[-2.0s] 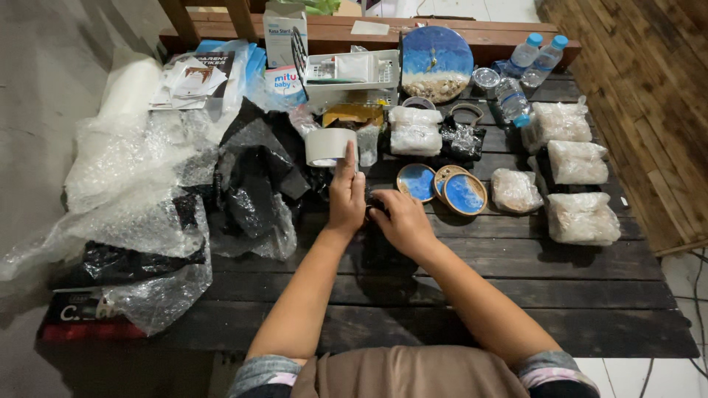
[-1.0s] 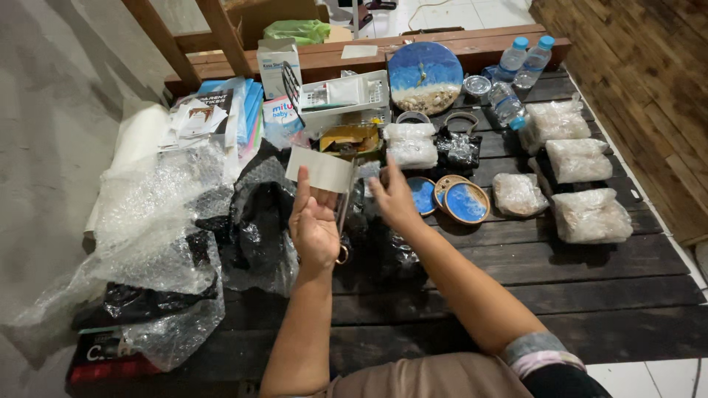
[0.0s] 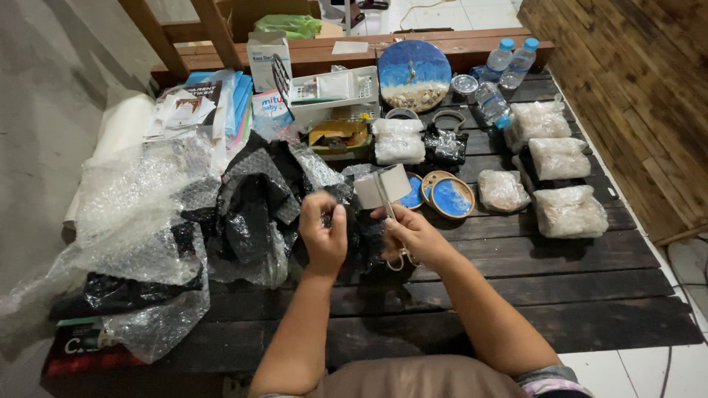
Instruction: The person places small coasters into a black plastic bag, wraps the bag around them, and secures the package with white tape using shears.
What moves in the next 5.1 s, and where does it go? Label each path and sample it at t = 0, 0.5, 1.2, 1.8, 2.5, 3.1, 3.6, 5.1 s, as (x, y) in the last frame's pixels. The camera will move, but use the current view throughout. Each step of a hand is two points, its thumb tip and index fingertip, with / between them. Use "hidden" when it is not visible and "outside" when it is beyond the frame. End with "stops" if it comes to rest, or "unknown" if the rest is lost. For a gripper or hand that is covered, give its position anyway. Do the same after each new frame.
roll of white tape: (382, 186) (360, 210) (357, 217) (364, 236) (353, 228) (360, 234) (355, 228) (369, 236)
steel shears with gold handles: (391, 219) (382, 213) (379, 218) (380, 215) (390, 203) (397, 203) (422, 187) (409, 220)
left hand: (337, 205)/(336, 207) (367, 212)/(359, 208) (374, 213)/(367, 200) (361, 205)/(366, 216) (347, 201)/(355, 210) (375, 226)/(368, 220) (361, 223)/(365, 211) (379, 236)/(377, 212)
right hand: (388, 220)/(375, 215) (384, 230)/(380, 231) (389, 227)/(386, 222) (394, 218)/(379, 204) (416, 213)/(405, 192) (421, 198)/(424, 198) (404, 219)/(417, 209) (386, 225)/(392, 221)

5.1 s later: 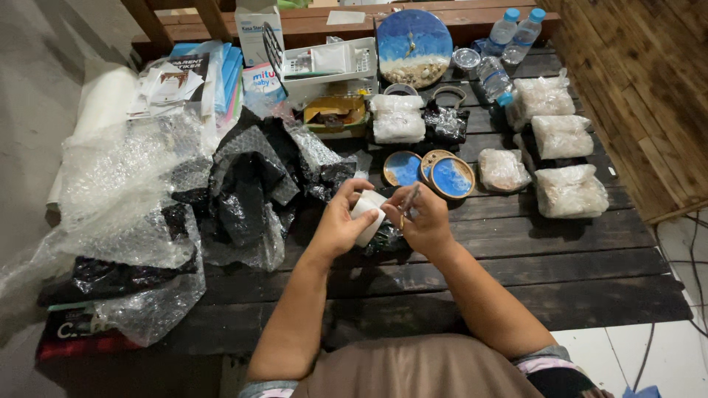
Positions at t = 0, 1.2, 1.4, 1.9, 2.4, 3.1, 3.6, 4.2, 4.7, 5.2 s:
left hand: (378, 215)/(375, 190) (363, 207)/(363, 186) (364, 205)/(362, 185) (377, 209)/(373, 188) (384, 215)/(380, 193) stops
right hand: (385, 204)/(391, 200) (424, 232)/(430, 203) (439, 233)/(442, 209) (442, 239)/(439, 214) (438, 242)/(446, 220) (438, 242)/(453, 224) (439, 246)/(452, 221) (439, 243)/(450, 222) (437, 241)/(454, 225) (438, 239)/(448, 225)

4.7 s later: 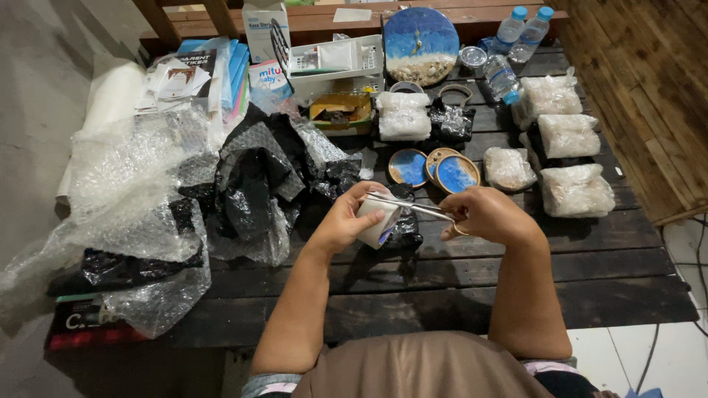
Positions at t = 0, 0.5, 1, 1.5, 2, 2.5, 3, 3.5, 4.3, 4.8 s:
roll of white tape: (377, 219) (377, 220) (373, 212) (363, 202) (313, 205) (225, 235) (216, 235) (219, 231) (219, 231) (239, 235)
steel shears with gold handles: (418, 208) (419, 208) (413, 201) (395, 189) (341, 196) (257, 219) (253, 225) (233, 213) (227, 214) (241, 222)
left hand: (387, 214)/(386, 189) (387, 214)/(387, 184) (383, 211)/(371, 163) (367, 193)/(347, 153) (313, 195)/(280, 165) (211, 231)/(170, 214) (207, 232)/(155, 206) (206, 230)/(165, 213) (205, 231)/(166, 209) (227, 231)/(195, 224)
right hand: (443, 238)/(460, 223) (444, 237)/(454, 223) (438, 239)/(454, 221) (425, 220)/(430, 210) (370, 225)/(373, 218) (288, 263)/(286, 253) (237, 243)/(231, 231) (226, 234)/(220, 222) (215, 228)/(219, 224) (235, 234)/(238, 228)

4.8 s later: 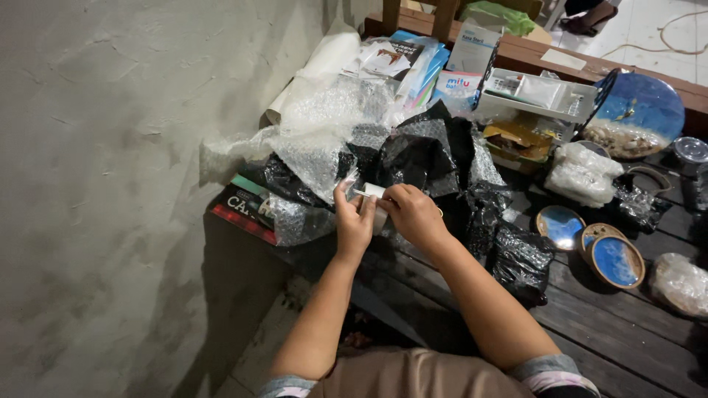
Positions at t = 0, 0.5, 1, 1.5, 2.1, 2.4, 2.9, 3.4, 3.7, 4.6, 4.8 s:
steel shears with gold handles: (375, 197) (380, 192) (396, 186) (405, 195) stops
black plastic-wrapped coaster package: (520, 263) (520, 263) (520, 263) (520, 263) (520, 263) (520, 263) (520, 263) (520, 263) (520, 263) (533, 265) (535, 261)
left hand: (375, 197)/(354, 179) (370, 198)/(343, 176) (399, 202)/(403, 193) (402, 200)/(408, 199) (397, 195)/(410, 202) (403, 200)/(414, 200) (421, 216)/(429, 221) (503, 243)/(508, 238) (515, 246)/(509, 229) (512, 236)/(498, 224) (525, 238)/(510, 227)
right hand: (381, 203)/(387, 199) (387, 197)/(391, 193) (414, 196)/(405, 183) (409, 189)/(405, 186) (408, 189)/(408, 190) (418, 192)/(415, 194) (429, 226)/(430, 222) (515, 234)/(515, 229) (542, 248)/(543, 241) (536, 251)/(547, 238) (543, 250)/(557, 237)

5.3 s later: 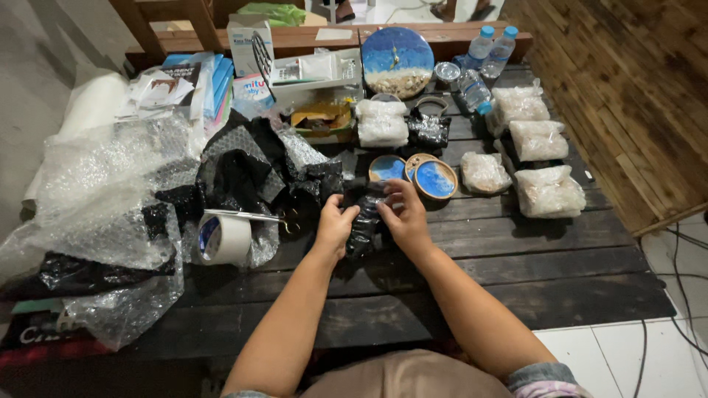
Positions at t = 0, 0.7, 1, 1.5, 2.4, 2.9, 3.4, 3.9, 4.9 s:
black plastic-wrapped coaster package: (365, 219) (377, 210) (374, 209) (372, 222) (373, 221) (373, 219) (376, 217) (374, 220) (374, 214)
left hand: (358, 207)/(353, 198) (376, 207)/(369, 197) (373, 208)/(365, 198) (370, 217)/(368, 202) (365, 221)/(370, 212) (368, 213)/(370, 213) (370, 207)/(370, 200) (361, 213)/(371, 196) (369, 208)/(370, 193)
right hand: (378, 203)/(387, 183) (383, 203)/(412, 163) (382, 203)/(400, 171) (386, 213)/(390, 170) (384, 199)/(394, 171) (386, 207)/(395, 178) (380, 205)/(395, 169) (387, 204)/(404, 167) (383, 198)/(384, 200)

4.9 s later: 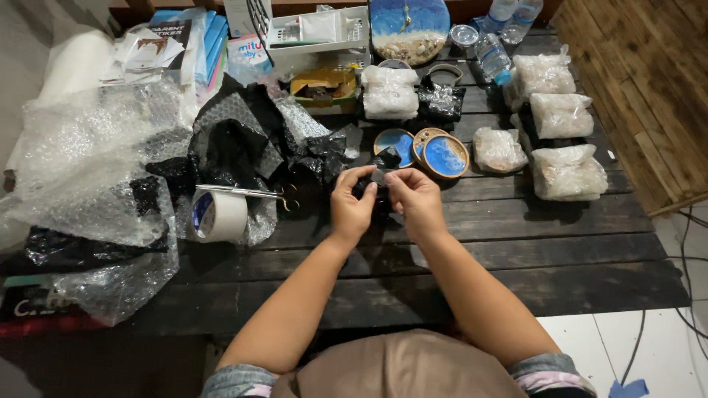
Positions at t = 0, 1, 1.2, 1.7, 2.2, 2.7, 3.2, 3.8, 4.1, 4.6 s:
black plastic-wrapped coaster package: (378, 192) (382, 188) (381, 190) (384, 193) (386, 194) (381, 192) (380, 189) (380, 177) (390, 176) (444, 98)
left hand: (373, 185)/(375, 168) (369, 182)/(373, 169) (367, 181)/(371, 170) (373, 180)/(377, 169) (375, 187)/(377, 181) (366, 180)/(366, 163) (359, 172)/(362, 169) (360, 174)/(359, 173) (334, 170)/(360, 174) (352, 174)/(370, 179)
right hand: (389, 174)/(389, 176) (384, 178)/(396, 196) (388, 185)/(395, 198) (392, 175)/(393, 178) (408, 155)/(394, 172) (392, 172)/(389, 173) (395, 162)/(387, 162) (391, 182)/(392, 170) (404, 176)/(406, 165) (456, 94)/(464, 87)

